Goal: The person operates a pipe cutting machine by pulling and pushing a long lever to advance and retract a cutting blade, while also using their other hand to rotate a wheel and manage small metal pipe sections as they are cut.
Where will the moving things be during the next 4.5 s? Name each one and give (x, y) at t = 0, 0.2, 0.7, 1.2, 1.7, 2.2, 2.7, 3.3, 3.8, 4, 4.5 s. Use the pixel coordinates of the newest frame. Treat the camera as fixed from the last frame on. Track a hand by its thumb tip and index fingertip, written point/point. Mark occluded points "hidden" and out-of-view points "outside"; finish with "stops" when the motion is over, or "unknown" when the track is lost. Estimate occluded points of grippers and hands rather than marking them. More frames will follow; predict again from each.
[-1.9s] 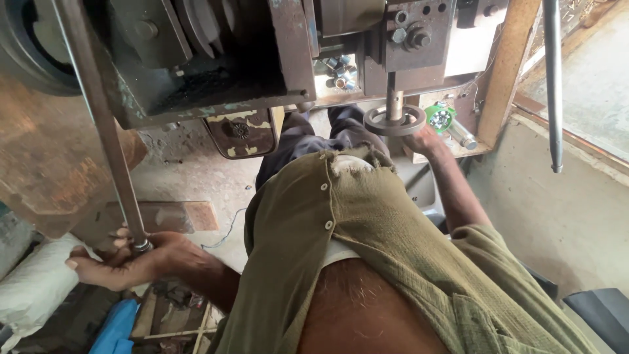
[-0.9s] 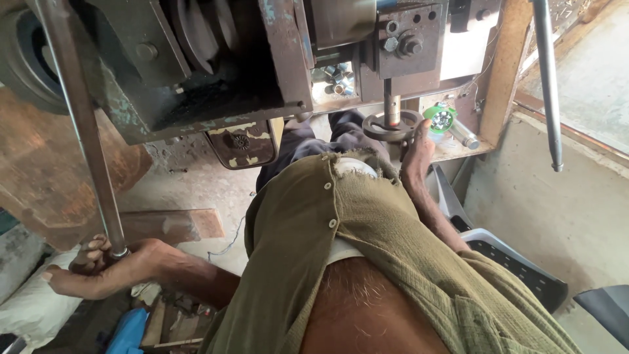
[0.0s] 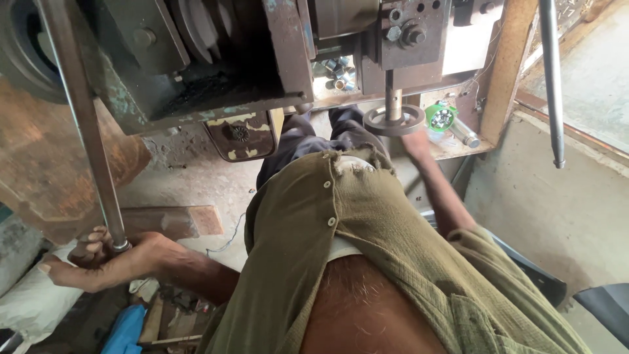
left hand: (53, 270)/(87, 260) (57, 269)/(85, 254) (42, 276)/(83, 261) (46, 274)/(78, 260) (52, 275)/(82, 258) (49, 271)/(84, 256) (71, 271)/(72, 246) (44, 276)/(76, 260) (49, 275)/(77, 258) (50, 272)/(83, 262) (60, 268)/(80, 248)
right hand: (395, 122)/(392, 121) (392, 149)/(379, 144) (368, 142)/(361, 141) (396, 129)/(385, 143) (441, 119)/(414, 131) (366, 127)/(363, 128) (386, 122)/(379, 119) (393, 128)/(390, 124) (432, 121)/(406, 139) (440, 120)/(414, 134) (402, 129)/(392, 140)

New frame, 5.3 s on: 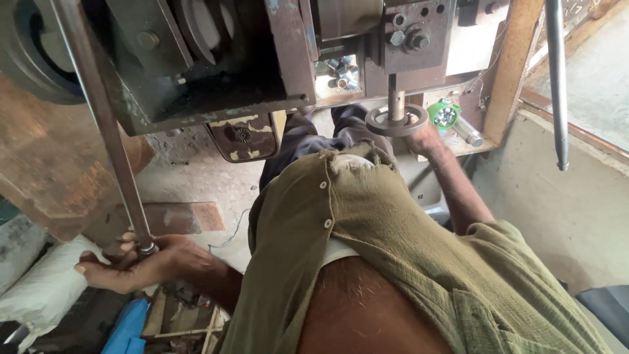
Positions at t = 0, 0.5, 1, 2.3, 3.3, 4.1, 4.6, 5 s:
long steel lever: (104, 120) (87, 118) (85, 122) (116, 121) (79, 116) (84, 119) (82, 120) (105, 124)
left hand: (82, 272)/(82, 247) (53, 273)/(84, 255) (52, 276)/(83, 263) (104, 271)/(93, 248) (46, 271)/(83, 258) (52, 271)/(83, 254) (51, 272)/(83, 256) (88, 272)/(92, 246)
right hand: (396, 124)/(390, 125) (380, 129)/(378, 122) (439, 121)/(412, 137) (397, 127)/(387, 124) (434, 126)/(406, 140) (377, 138)/(374, 148) (379, 149)/(374, 143) (373, 128)/(372, 127)

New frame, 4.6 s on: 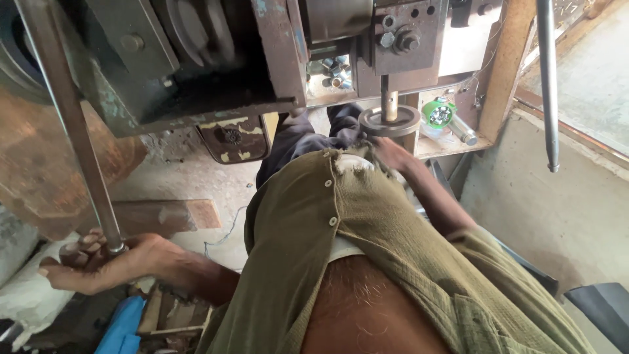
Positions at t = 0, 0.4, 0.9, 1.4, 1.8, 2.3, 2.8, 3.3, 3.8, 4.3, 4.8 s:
long steel lever: (74, 118) (98, 122) (78, 119) (79, 117) (78, 120) (84, 123) (93, 117) (80, 120) (80, 120) (84, 120) (86, 120)
left hand: (45, 274)/(77, 256) (82, 273)/(87, 246) (43, 271)/(65, 253) (48, 272)/(71, 254) (46, 274)/(75, 253) (52, 269)/(83, 257) (66, 273)/(82, 252) (47, 274)/(71, 254) (52, 274)/(75, 254) (49, 273)/(73, 251) (58, 274)/(69, 248)
right hand: (378, 147)/(372, 141) (372, 125)/(370, 124) (361, 138)/(367, 124) (444, 116)/(416, 128) (407, 126)/(395, 133) (395, 149)/(382, 144) (379, 123)/(359, 127) (372, 138)/(369, 127) (442, 121)/(414, 135) (372, 136)/(371, 138) (371, 144)/(365, 128)

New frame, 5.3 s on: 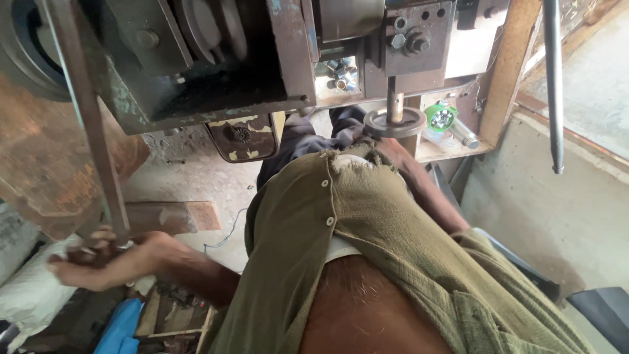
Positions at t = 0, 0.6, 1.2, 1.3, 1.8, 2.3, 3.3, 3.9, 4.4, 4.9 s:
long steel lever: (89, 118) (86, 115) (84, 116) (82, 115) (82, 111) (106, 117) (91, 119) (89, 115) (91, 117) (101, 119)
left hand: (56, 269)/(70, 248) (51, 273)/(82, 248) (50, 270)/(76, 251) (52, 272)/(78, 252) (53, 273)/(83, 249) (87, 267)/(92, 241) (51, 276)/(77, 255) (53, 271)/(80, 251) (57, 272)/(81, 251) (72, 269)/(83, 245)
right hand: (367, 145)/(360, 146) (397, 134)/(385, 140) (446, 120)/(418, 136) (445, 118)/(419, 136) (388, 125)/(388, 121) (397, 123)/(386, 120) (380, 136)/(376, 129) (446, 118)/(419, 133) (369, 137)/(368, 141) (374, 136)/(370, 133)

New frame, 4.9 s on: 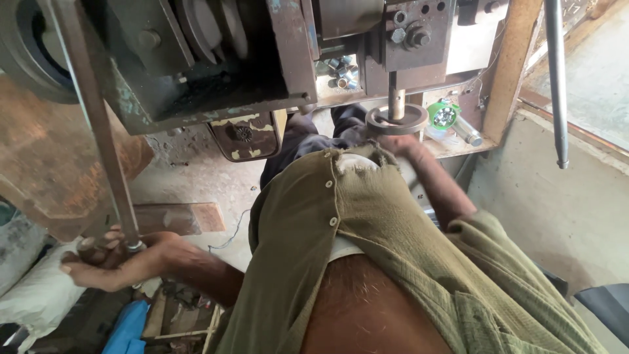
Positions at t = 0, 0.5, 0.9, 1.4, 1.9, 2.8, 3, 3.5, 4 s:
long steel lever: (98, 120) (86, 118) (85, 116) (87, 114) (96, 113) (104, 111) (92, 110) stops
left hand: (72, 270)/(84, 246) (43, 269)/(77, 248) (47, 273)/(75, 248) (52, 272)/(77, 249) (52, 273)/(79, 251) (74, 266)/(100, 245) (46, 276)/(76, 250) (60, 278)/(66, 244) (58, 280)/(69, 247)
right hand: (373, 134)/(369, 131) (397, 143)/(386, 138) (388, 130)/(381, 131) (446, 114)/(422, 132) (370, 124)/(366, 124) (386, 121)/(363, 114) (371, 113)/(363, 114) (368, 132)/(367, 122) (445, 114)/(417, 132)

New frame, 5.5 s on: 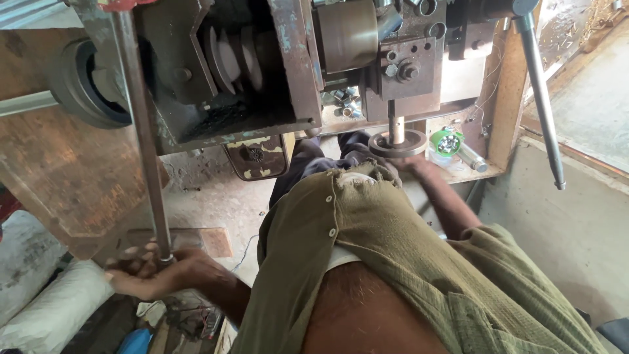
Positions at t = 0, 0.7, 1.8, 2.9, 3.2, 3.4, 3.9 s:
long steel lever: (144, 136) (144, 137) (143, 144) (157, 145) (163, 151) (171, 151) (179, 151)
left hand: (129, 262)/(115, 263) (150, 248)/(119, 269) (149, 262)/(142, 250) (141, 245)/(153, 238) (142, 244)/(153, 236) (151, 244)/(161, 234) (155, 238)/(165, 228)
right hand: (396, 159)/(378, 141) (384, 150)/(383, 140) (409, 162)/(418, 164) outside outside (458, 1)/outside (420, 13)/(430, 0)

